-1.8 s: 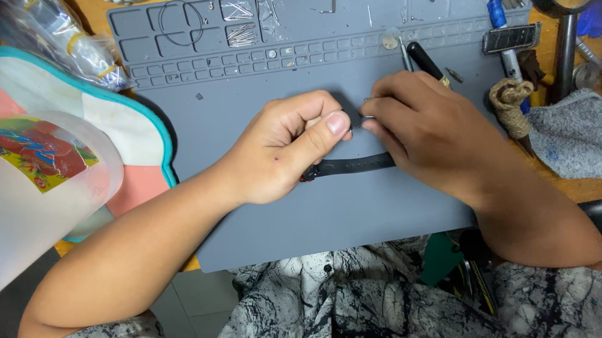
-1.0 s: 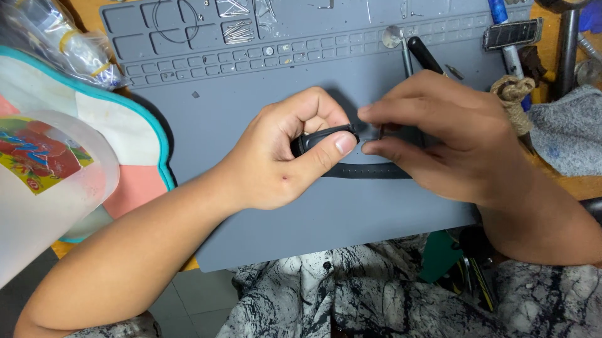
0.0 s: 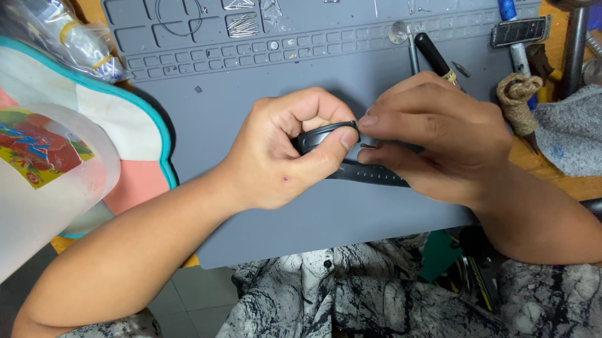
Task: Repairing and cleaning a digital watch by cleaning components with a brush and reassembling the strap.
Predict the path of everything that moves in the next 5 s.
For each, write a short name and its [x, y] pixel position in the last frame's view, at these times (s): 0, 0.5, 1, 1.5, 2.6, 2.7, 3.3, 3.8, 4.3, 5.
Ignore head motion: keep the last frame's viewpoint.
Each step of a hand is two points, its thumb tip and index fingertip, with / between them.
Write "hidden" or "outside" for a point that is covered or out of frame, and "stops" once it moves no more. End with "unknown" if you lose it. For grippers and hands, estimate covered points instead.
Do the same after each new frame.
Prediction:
black digital watch with strap: [320, 140] [319, 143] [320, 144] [321, 146] [320, 155] [320, 155] [321, 154] [321, 154] [321, 150] [317, 141]
left hand: [346, 140]/[347, 139] [347, 147]/[348, 142] [351, 144]/[348, 146] [349, 147]/[349, 146] [353, 162]/[341, 160] [353, 162]/[341, 162] [351, 161]/[342, 161] [351, 159]/[345, 161] [354, 153]/[357, 145] [353, 143]/[356, 142]
right hand: [358, 157]/[364, 126] [355, 154]/[361, 132] [354, 150]/[361, 138] [352, 152]/[366, 120] [358, 157]/[360, 135] [358, 158]/[359, 134] [352, 154]/[359, 138] [354, 155]/[356, 140] [353, 143]/[370, 128] [360, 140]/[369, 117]

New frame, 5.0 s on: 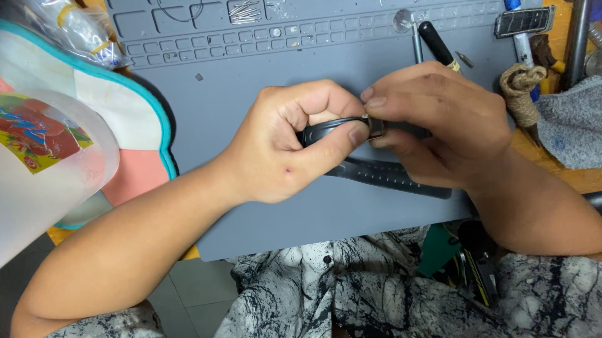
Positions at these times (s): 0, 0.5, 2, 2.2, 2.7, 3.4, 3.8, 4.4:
black digital watch with strap: [322, 133] [322, 132] [299, 128] [304, 147] [363, 165] [362, 138] [364, 131] [356, 126]
small metal strap buckle: [375, 128] [376, 128] outside [277, 36] [373, 117] [393, 127] [379, 123] [376, 114]
left hand: [358, 135]/[361, 134] [359, 135]/[359, 135] outside/[254, 12] [242, 16]/[278, 52] [367, 143]/[377, 111] [373, 144]/[387, 110] [373, 134]/[376, 99] [374, 133]/[379, 83]
right hand: [365, 133]/[374, 109] [366, 135]/[372, 109] [412, 151]/[398, 93] [444, 171]/[433, 150] [416, 136]/[394, 140] [392, 161]/[405, 101] [386, 156]/[387, 131] [467, 108]/[492, 73]

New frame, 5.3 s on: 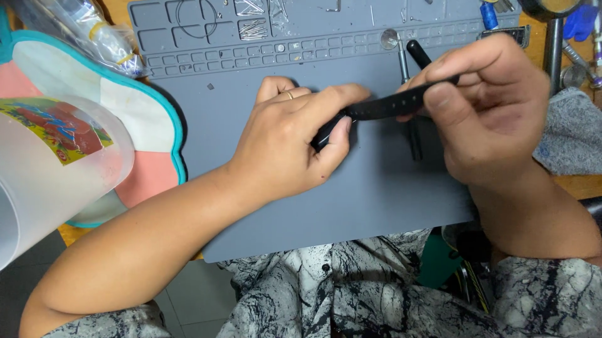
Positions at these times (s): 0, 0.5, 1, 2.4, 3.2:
black digital watch with strap: [344, 115] [334, 107] stops
left hand: [342, 118]/[362, 101] [322, 111]/[329, 98] [325, 110]/[331, 95] [325, 111]/[334, 98] [330, 110]/[337, 96]
right hand: [434, 94]/[443, 76] [406, 86]/[398, 65] [395, 98]/[396, 69] [373, 97]/[395, 67] [354, 108]/[385, 70]

